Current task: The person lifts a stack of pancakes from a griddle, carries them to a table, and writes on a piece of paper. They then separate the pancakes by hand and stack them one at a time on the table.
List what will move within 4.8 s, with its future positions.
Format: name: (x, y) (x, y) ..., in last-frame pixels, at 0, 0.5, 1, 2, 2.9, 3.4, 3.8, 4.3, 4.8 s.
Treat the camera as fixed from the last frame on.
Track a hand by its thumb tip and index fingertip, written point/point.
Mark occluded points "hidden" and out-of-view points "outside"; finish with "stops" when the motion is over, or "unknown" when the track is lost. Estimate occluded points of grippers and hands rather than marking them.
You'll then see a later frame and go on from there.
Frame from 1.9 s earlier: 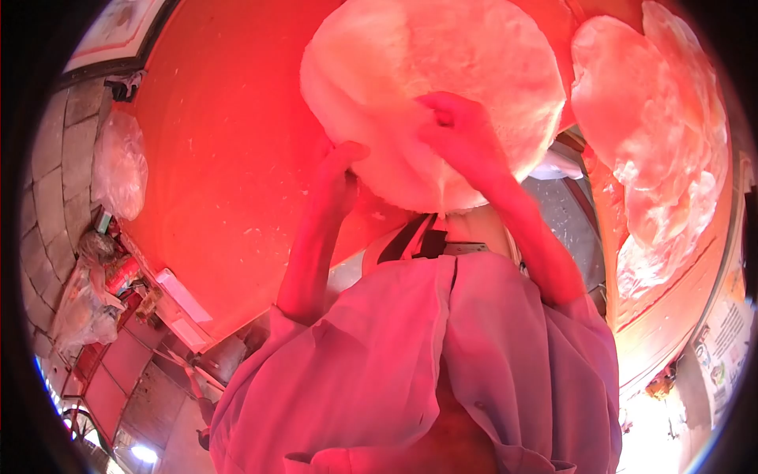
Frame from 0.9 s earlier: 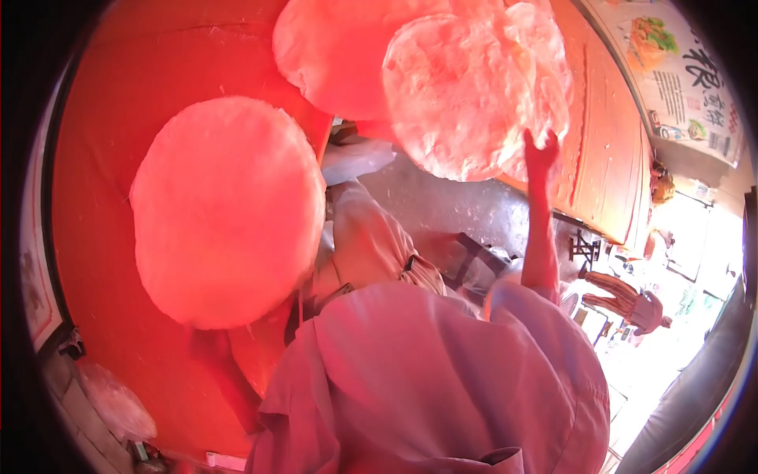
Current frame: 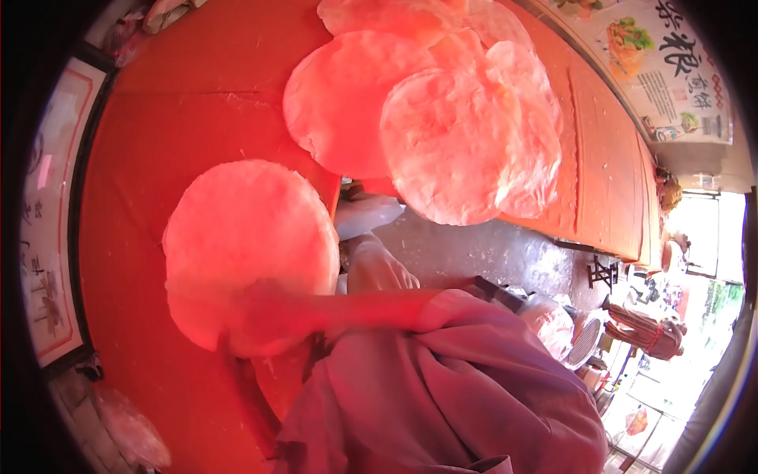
thin round pancake: (250, 255) (297, 131) (518, 37) (493, 23) hidden hidden hidden hidden hidden
thin round pancake: hidden (245, 269) (245, 269) (245, 269) (248, 257) (245, 262) (242, 262) (312, 105) (344, 5)
left hand: (214, 325)/(233, 303) (223, 323)/(232, 305) (224, 322)/(228, 308) (232, 341)/(226, 323) (221, 324)/(207, 309) (219, 331)/(210, 314) (231, 335)/(225, 321) (237, 338)/(231, 323) (241, 348)/(232, 330)
right hand: (248, 325)/(252, 311) (389, 104)/(376, 102) (561, 21)/(552, 17) (502, 22)/(498, 23) (250, 332)/(235, 306) (247, 310)/(241, 301) (243, 304)/(247, 294) (373, 54)/(365, 48) outside

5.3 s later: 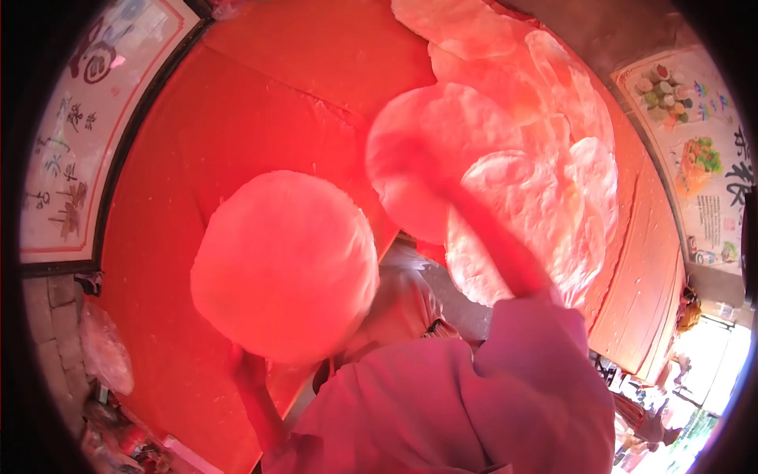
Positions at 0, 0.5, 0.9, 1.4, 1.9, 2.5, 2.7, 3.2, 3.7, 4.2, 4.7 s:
thin round pancake: (284, 265) (282, 267) (268, 232) (435, 53) (390, 109) hidden hidden hidden hidden hidden hidden
thin round pancake: hidden hidden hidden (287, 265) (281, 268) (283, 271) (282, 272) (285, 272) (288, 270) (359, 125) (440, 103)
left hand: (237, 343)/(240, 320) (238, 339)/(243, 319) (247, 335)/(251, 316) (249, 334)/(251, 315) (248, 328)/(243, 305) (250, 334)/(244, 311) (249, 336)/(243, 313) (245, 331)/(244, 312) (256, 338)/(251, 323) (253, 340)/(246, 320) (247, 334)/(246, 312)
right hand: (378, 183)/(370, 168) (281, 325)/(272, 304) (286, 210)/(283, 208) (481, 101)/(477, 96) (276, 328)/(268, 294) (273, 314)/(274, 306) (274, 318)/(275, 313) (272, 330)/(265, 316) (270, 316)/(268, 310) (400, 60)/(386, 61) (288, 326)/(280, 295)

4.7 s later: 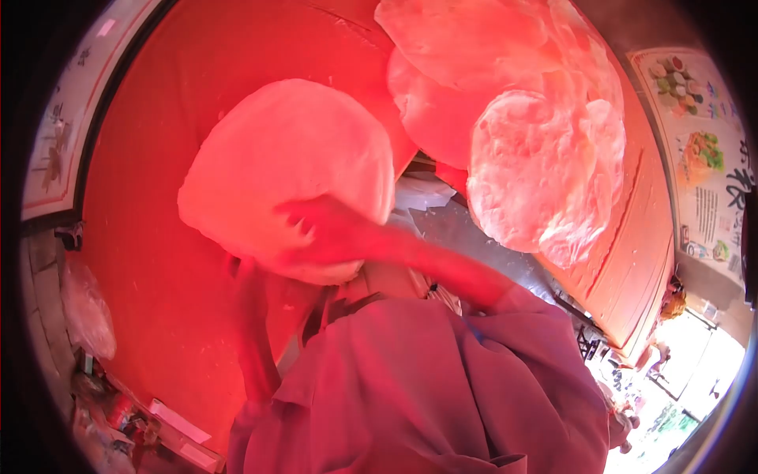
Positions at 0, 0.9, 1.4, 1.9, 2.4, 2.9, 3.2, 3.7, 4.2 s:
thin round pancake: (288, 178) (286, 197) (400, 125) (416, 118) stops
thin round pancake: hidden hidden (257, 226) (257, 226) (260, 225) (254, 229) (250, 208) (386, 12) (389, 105)
left hand: (242, 258)/(241, 235) (255, 262)/(247, 246) (207, 293)/(199, 274) (216, 318)/(213, 291) (223, 307)/(222, 292) (223, 301)/(218, 285) (227, 303)/(220, 285) (225, 310)/(222, 286) (219, 310)/(224, 286)
right hand: (297, 241)/(287, 205) (291, 252)/(294, 249) (476, 48)/(468, 45) (324, 219)/(318, 190) (256, 303)/(252, 290) (245, 296)/(238, 275) (252, 242)/(252, 226) (396, 12)/outside (256, 299)/(248, 286)

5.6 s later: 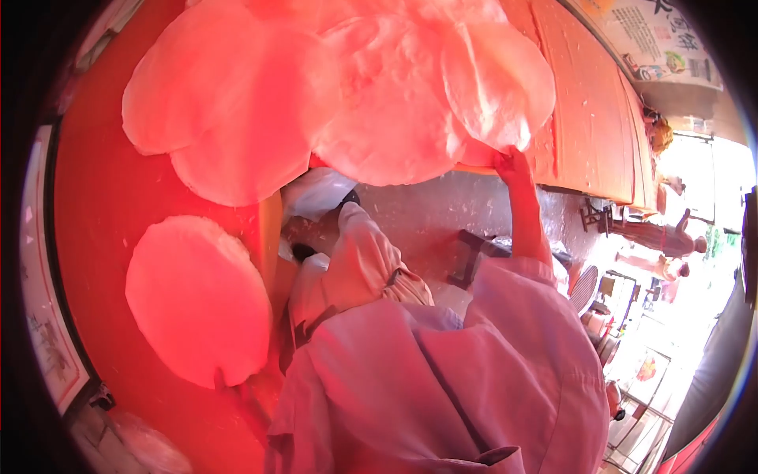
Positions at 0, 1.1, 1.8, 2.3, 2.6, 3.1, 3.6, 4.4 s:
thin round pancake: (497, 85) (481, 102) stops
thin round pancake: (198, 301) (197, 308) (198, 315) (196, 323) (195, 325) (174, 295) (416, 38) outside
left hand: (207, 363)/(210, 349) (191, 376)/(185, 357) (194, 374)/(185, 359) (197, 382)/(190, 362) (199, 380)/(190, 362) (214, 378)/(213, 368) (216, 373)/(215, 363) (212, 350)/(209, 341)
right hand: (514, 141)/(507, 140) (213, 359)/(205, 347) (218, 361)/(217, 352) (214, 369)/(205, 355) (211, 368)/(206, 355) (187, 332)/(190, 325) (546, 44)/(542, 28) (573, 29)/(571, 27)

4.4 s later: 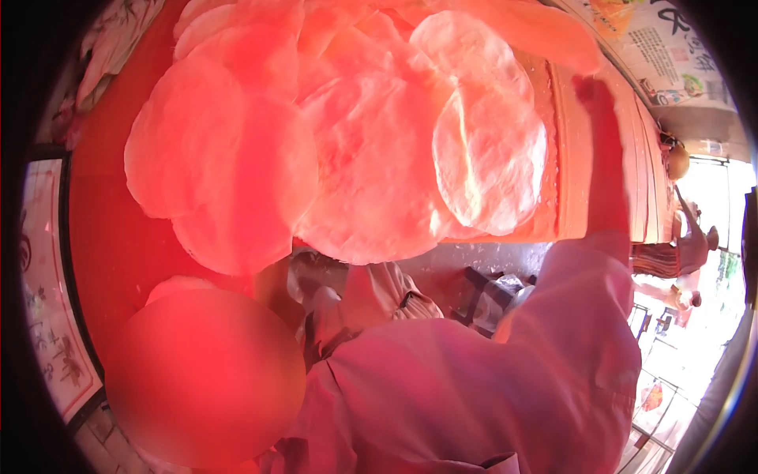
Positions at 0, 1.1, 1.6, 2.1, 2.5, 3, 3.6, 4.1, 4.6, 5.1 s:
thin round pancake: (515, 30) hidden hidden (437, 47) (437, 47) (437, 47) (437, 47) (437, 47) hidden hidden
thin round pancake: hidden (195, 360) (192, 369) (137, 293) (211, 167) (124, 40) (75, 195) hidden hidden hidden
left hand: (215, 387)/(214, 380) (198, 409)/(195, 393) (215, 408)/(210, 401) (222, 409)/(213, 394) (219, 405)/(211, 390) (213, 407)/(208, 391) (197, 412)/(189, 392) (202, 413)/(200, 391) (199, 408)/(194, 394) (217, 404)/(209, 393)
right hand: (584, 72)/(582, 69) (213, 392)/(212, 387) (212, 404)/(216, 389) (172, 285)/(165, 279) (251, 33)/(253, 16) unknown

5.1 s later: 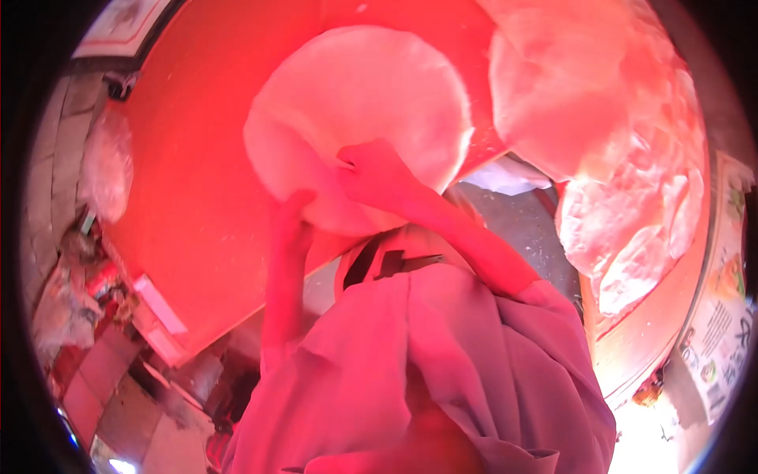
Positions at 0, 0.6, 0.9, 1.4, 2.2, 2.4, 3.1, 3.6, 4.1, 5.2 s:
thin round pancake: (359, 128) (560, 35) (535, 52) (535, 52) hidden hidden hidden hidden hidden hidden
thin round pancake: hidden (335, 136) (335, 136) (341, 133) (442, 74) (550, 78) (537, 73) stops
left hand: (305, 196)/(298, 173) (266, 207)/(269, 190) (255, 215)/(264, 190) (280, 190)/(285, 166) (269, 209)/(265, 185) (262, 209)/(260, 189) (271, 195)/(278, 172) (271, 199)/(276, 180) (275, 192)/(278, 180) (271, 216)/(275, 198)

